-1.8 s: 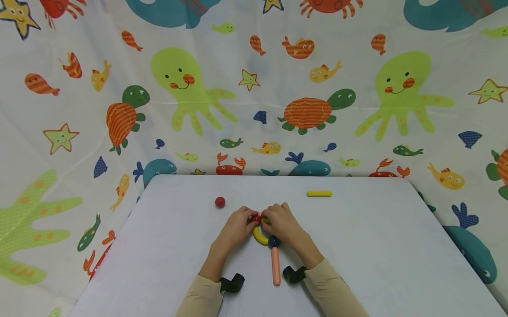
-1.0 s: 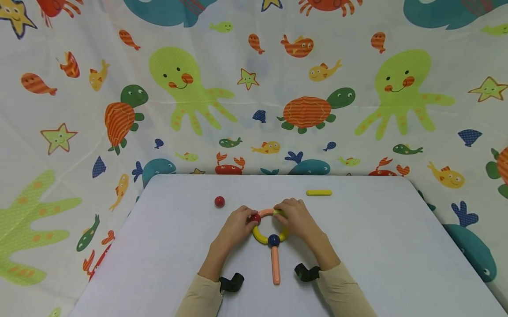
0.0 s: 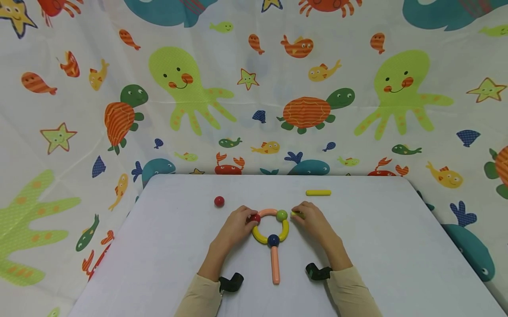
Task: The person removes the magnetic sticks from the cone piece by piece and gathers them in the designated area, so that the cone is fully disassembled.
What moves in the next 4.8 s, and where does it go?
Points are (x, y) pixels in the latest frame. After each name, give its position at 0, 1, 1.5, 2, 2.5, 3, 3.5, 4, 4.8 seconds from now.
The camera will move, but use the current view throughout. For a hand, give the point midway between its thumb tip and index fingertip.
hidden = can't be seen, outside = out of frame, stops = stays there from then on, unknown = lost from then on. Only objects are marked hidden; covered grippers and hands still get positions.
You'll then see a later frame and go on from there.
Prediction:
light green straight magnetic stick: (297, 214) (299, 215) (301, 213) (307, 206) (310, 202) (312, 199) (312, 198) (312, 198) (318, 198)
right hand: (288, 216) (293, 218) (298, 214) (304, 207) (308, 203) (311, 200) (311, 198) (311, 198) (303, 200)

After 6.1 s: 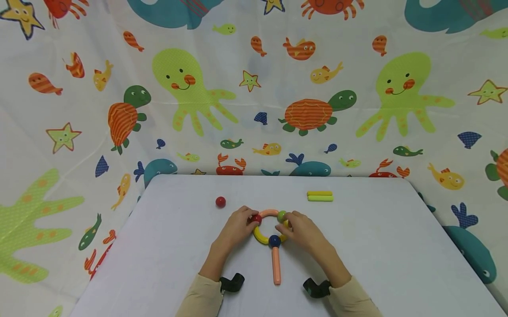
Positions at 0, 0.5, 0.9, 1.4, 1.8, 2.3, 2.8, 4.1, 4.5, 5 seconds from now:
pink straight magnetic stick: (276, 266) (276, 266) (277, 266) (296, 259) hidden hidden hidden (292, 229) stops
yellow curved magnetic stick: (286, 225) (286, 225) (286, 224) (283, 219) (276, 217) (275, 222) (266, 215) stops
left hand: (254, 220) (254, 220) (254, 220) (255, 220) (260, 219) (271, 226) (276, 231) stops
right hand: (275, 227) (269, 244) (269, 247) (275, 240) (277, 235) (277, 230) (280, 231) (284, 231) (286, 231) (291, 233)

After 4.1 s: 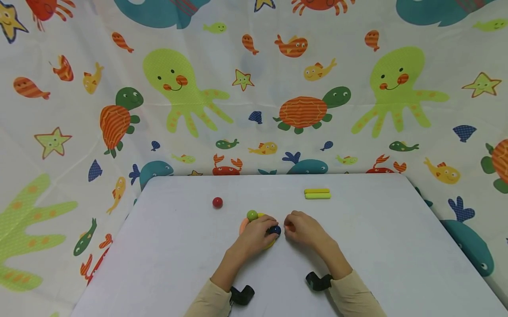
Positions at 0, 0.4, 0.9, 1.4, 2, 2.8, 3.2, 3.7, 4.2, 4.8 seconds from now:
pink straight magnetic stick: (290, 228) (290, 228) (293, 229) (295, 227) (301, 216) (310, 205) (312, 203) stops
right hand: (282, 230) (283, 230) (289, 232) (291, 230) (297, 217) (308, 207) stops

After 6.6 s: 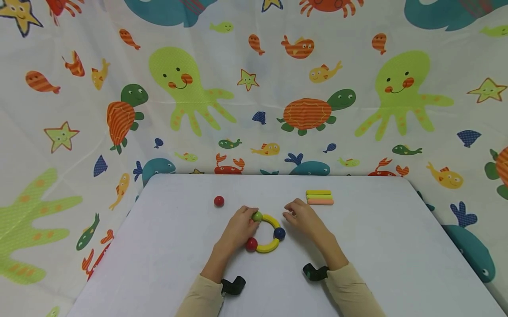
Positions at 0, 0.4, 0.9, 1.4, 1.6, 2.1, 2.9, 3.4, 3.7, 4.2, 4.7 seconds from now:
assembly of colored magnetic balls and curved sticks: (264, 234) (269, 239) (272, 244) (273, 244) (273, 244) (273, 245) (271, 246) (267, 245) (264, 242) (261, 238) (260, 234)
yellow curved magnetic stick: (271, 220) (277, 226) (280, 225) (279, 226) (279, 226) (280, 226) (285, 223) (293, 229) stops
left hand: (253, 217) (261, 222) (266, 224) (267, 225) (267, 225) (267, 225) (260, 222) (250, 217) (244, 215) (237, 215) (232, 215)
right hand: (280, 214) (273, 219) (270, 226) (271, 229) (271, 229) (271, 229) (276, 225) (281, 223) (285, 221) (290, 219) (295, 219)

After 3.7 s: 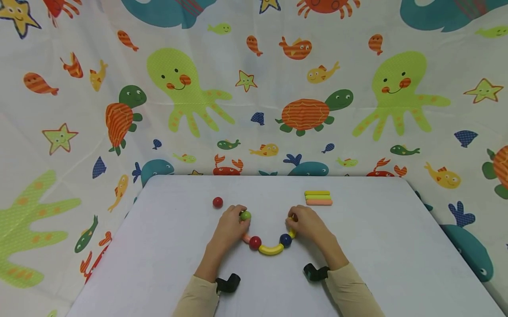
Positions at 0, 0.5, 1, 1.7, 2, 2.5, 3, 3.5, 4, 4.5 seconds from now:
assembly of colored magnetic balls and curved sticks: (263, 243) (260, 239) (259, 235) (257, 231) (256, 229) (257, 229) (257, 229) (257, 229) (252, 229) (250, 231)
left hand: (243, 216) (236, 216) (230, 216) (223, 219) (222, 219) (224, 216) (252, 214) (270, 225) (276, 230) (275, 230)
right hand: (284, 222) (289, 220) (294, 219) (296, 220) (296, 220) (295, 217) (292, 216) (285, 225) (282, 231) (280, 233)

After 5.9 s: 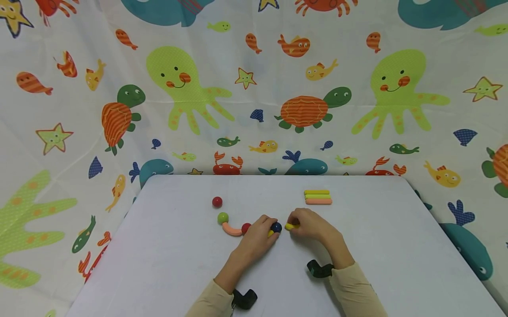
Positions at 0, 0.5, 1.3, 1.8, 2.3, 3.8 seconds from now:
yellow curved magnetic stick: (291, 227) (294, 219) (316, 208) (329, 209) (334, 210) hidden
right hand: (285, 230) (289, 223) (311, 210) (324, 212) (331, 213) (317, 210)

